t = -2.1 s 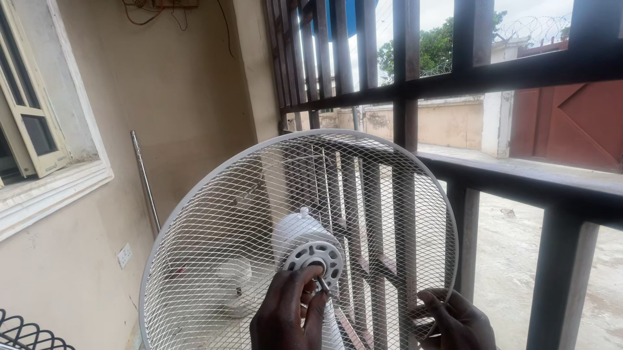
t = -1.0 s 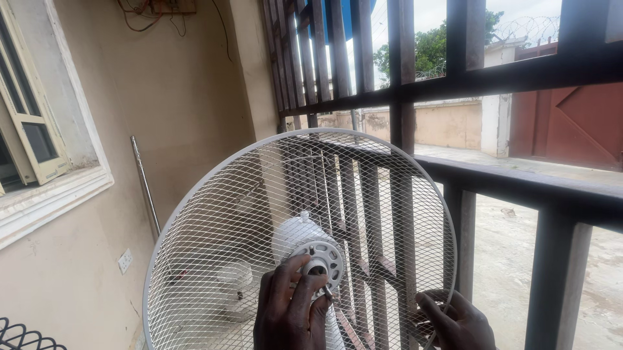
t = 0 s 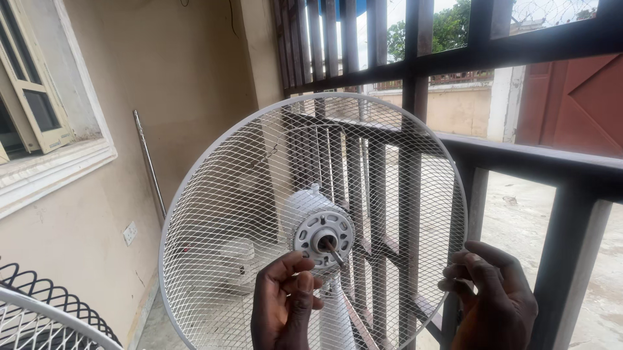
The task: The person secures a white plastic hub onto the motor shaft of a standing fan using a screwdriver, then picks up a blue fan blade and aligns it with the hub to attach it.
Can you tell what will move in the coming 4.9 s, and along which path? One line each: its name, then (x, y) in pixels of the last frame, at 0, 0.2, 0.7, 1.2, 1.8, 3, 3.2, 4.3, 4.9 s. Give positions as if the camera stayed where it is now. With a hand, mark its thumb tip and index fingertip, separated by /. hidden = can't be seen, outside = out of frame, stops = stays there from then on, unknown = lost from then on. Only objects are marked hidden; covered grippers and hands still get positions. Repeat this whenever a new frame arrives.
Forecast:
white mesh rear fan grille: (321, 233) (321, 233) (321, 233) (321, 233) (321, 233) (321, 233) (321, 233) (343, 239) (343, 240)
white plastic ring nut: hidden hidden outside outside outside outside outside (397, 264) (372, 270)
left hand: (304, 274)/(299, 257) (265, 306)/(288, 291) outside outside outside outside outside (347, 293)/(339, 256) (350, 289)/(351, 261)
right hand: (474, 255)/(469, 247) (442, 268)/(421, 260) outside outside outside outside outside (395, 287)/(402, 239) (359, 288)/(377, 242)

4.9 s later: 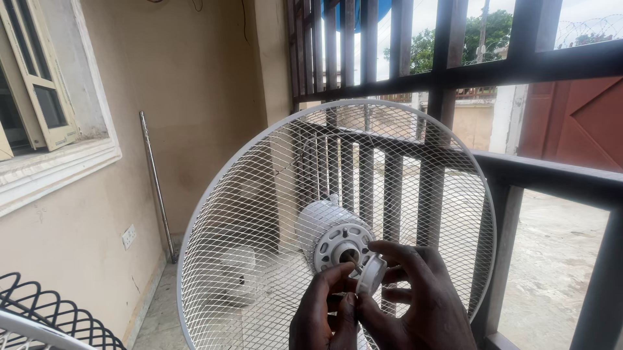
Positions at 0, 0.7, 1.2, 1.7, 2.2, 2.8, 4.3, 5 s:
white mesh rear fan grille: (343, 247) (355, 250) (351, 249) (347, 250) (349, 249) (356, 253) (343, 255) (346, 243)
white plastic ring nut: (371, 276) (359, 255) (354, 255) (351, 257) (354, 256) (360, 260) (364, 263) (373, 266)
left hand: (348, 295)/(349, 268) (349, 300)/(346, 265) (385, 305)/(381, 278) (382, 298)/(377, 273) (384, 296)/(381, 277) (389, 303)/(386, 285) (390, 300)/(386, 280) (397, 299)/(390, 285)
right hand: (358, 293)/(376, 249) (347, 272)/(372, 234) (361, 270)/(378, 241) (361, 274)/(365, 243) (358, 275)/(366, 244) (364, 267)/(373, 245) (366, 280)/(362, 248) (364, 281)/(377, 257)

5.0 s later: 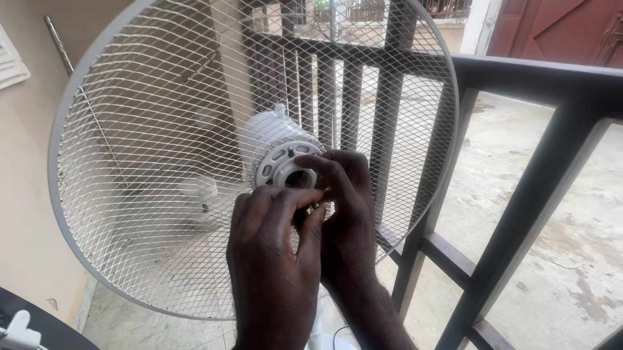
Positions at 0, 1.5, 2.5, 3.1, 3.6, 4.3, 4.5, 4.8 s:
left hand: (321, 210)/(313, 196) (281, 204)/(263, 167) (283, 206)/(275, 177) (275, 207)/(272, 188) (284, 204)/(281, 181) (292, 210)/(281, 172) (296, 206)/(279, 168) (293, 204)/(282, 180)
right hand: (285, 194)/(298, 165) (297, 192)/(297, 155) (282, 187)/(310, 153) (297, 199)/(318, 155) (292, 197)/(313, 164) (288, 193)/(306, 153) (291, 192)/(302, 155) (300, 186)/(306, 156)

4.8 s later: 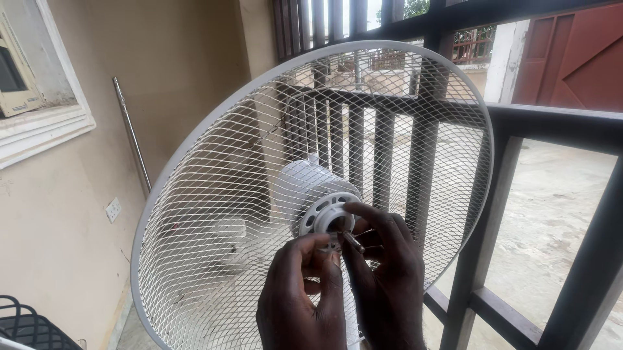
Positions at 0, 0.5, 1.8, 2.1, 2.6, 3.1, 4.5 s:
white plastic ring nut: (334, 223) (333, 227) (335, 227) (336, 223) (338, 238) (346, 248) hidden
left hand: (333, 254)/(323, 230) (369, 266)/(356, 235) (362, 263)/(357, 246) (346, 254)/(338, 242) (303, 240)/(308, 240) (326, 255)/(320, 263) (329, 268)/(314, 243)
right hand: (341, 238)/(347, 209) (334, 252)/(349, 211) (348, 230)/(348, 211) (347, 227)/(357, 215) (350, 229)/(345, 219) (348, 232)/(342, 241) (359, 231)/(352, 205)

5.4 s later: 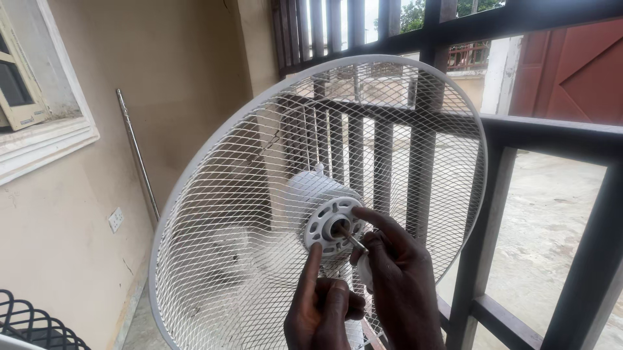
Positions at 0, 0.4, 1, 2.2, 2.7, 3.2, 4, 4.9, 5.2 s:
white plastic ring nut: (365, 271) (361, 250) hidden hidden hidden hidden hidden hidden hidden
left hand: (337, 282)/(313, 247) (340, 278)/(317, 243) (337, 269)/(320, 244) (327, 263)/(309, 247) (335, 261)/(312, 244) (338, 266)/(317, 227) (335, 276)/(326, 252) (332, 275)/(329, 251) (329, 272)/(330, 248)
right hand: (370, 233)/(357, 213) (359, 216)/(356, 212) (359, 235)/(351, 203) (351, 244)/(346, 210) (341, 244)/(346, 215) (334, 242)/(345, 209) (338, 230)/(347, 204) (338, 236)/(339, 201) (333, 232)/(334, 201)

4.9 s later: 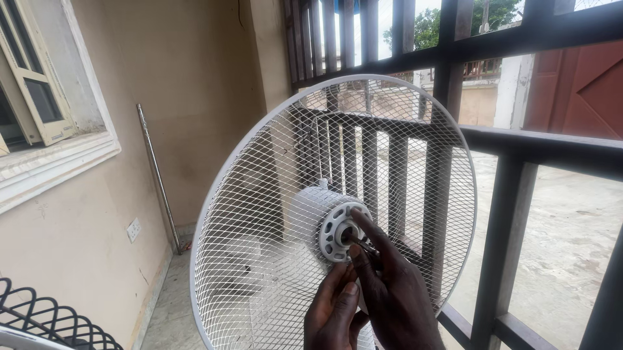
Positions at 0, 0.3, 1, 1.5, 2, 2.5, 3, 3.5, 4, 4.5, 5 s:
white plastic ring nut: hidden hidden hidden (367, 282) (378, 255) (356, 254) (356, 249) (350, 244) (348, 235) (349, 240) (350, 241)
left hand: (347, 286)/(343, 262) (344, 283)/(344, 259) (355, 282)/(325, 237) (345, 277)/(325, 238) (345, 275)/(326, 238) (344, 275)/(334, 231) (338, 266)/(329, 232) (337, 269)/(328, 234) (337, 268)/(333, 237) (339, 274)/(332, 240) (339, 273)/(331, 238)
right hand: (354, 246)/(354, 212) (348, 242)/(349, 212) (349, 251)/(345, 215) (346, 277)/(356, 229) (359, 256)/(367, 237) (332, 266)/(339, 225) (346, 268)/(349, 219) (342, 259)/(357, 223) (340, 254)/(352, 222) (340, 259)/(356, 227) (341, 256)/(361, 231)

